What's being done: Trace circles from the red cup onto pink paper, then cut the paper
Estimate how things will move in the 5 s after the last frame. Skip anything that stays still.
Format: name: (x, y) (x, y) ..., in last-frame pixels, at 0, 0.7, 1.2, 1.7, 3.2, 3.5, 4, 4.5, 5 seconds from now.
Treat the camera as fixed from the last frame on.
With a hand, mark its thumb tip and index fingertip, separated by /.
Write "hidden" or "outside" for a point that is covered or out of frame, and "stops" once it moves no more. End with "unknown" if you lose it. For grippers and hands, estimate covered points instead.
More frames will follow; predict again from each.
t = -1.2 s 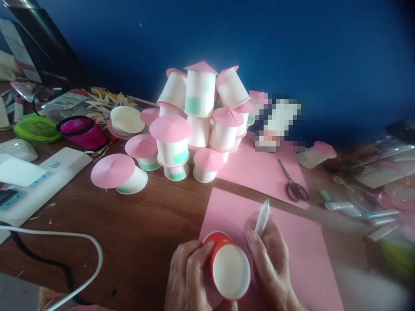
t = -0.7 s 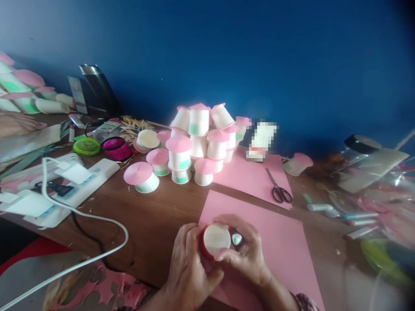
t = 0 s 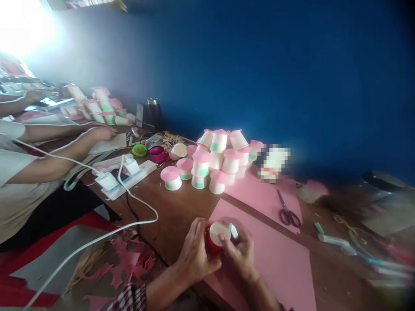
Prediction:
right hand: (221, 234)/(221, 224) (222, 232)/(220, 224) (221, 233)/(221, 226) (222, 233)/(220, 225) (222, 233)/(221, 225) (216, 248)/(221, 225) (213, 245)/(219, 225) stops

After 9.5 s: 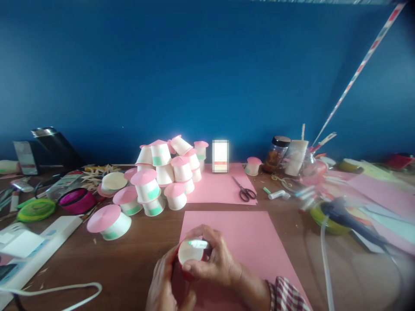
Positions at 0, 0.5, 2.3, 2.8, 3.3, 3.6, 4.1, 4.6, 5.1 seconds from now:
right hand: (184, 272)/(186, 240) (184, 271)/(186, 242) (184, 271)/(185, 247) (185, 268)/(186, 243) (187, 255)/(186, 244) (188, 252)/(187, 243) (193, 253)/(186, 242) stops

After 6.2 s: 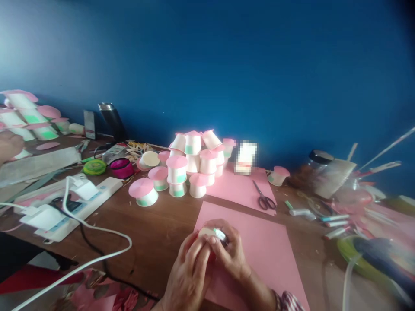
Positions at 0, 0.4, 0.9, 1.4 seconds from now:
left hand: (202, 259)/(209, 242) (205, 258)/(206, 241) (204, 255)/(200, 226) (201, 256)/(201, 228)

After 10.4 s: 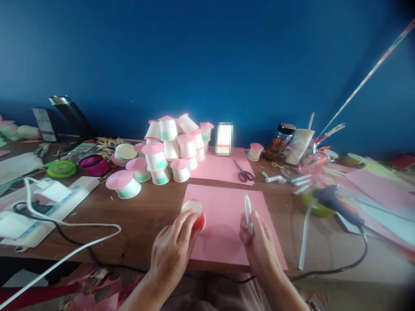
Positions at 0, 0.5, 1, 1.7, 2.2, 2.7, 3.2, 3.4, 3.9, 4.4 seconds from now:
white marker with green end: (248, 213) (250, 224) (209, 209) (161, 191) (157, 187) (191, 184) stops
left hand: (195, 226)/(196, 214) (196, 231)/(195, 214) (195, 234)/(197, 213) (190, 227)/(195, 214) (192, 231)/(197, 213) (197, 234)/(198, 214) (201, 234)/(200, 214) (201, 235)/(200, 214) (200, 231)/(201, 213) (201, 231)/(202, 213)
right hand: (251, 211)/(245, 221) (254, 224)/(252, 221) unknown

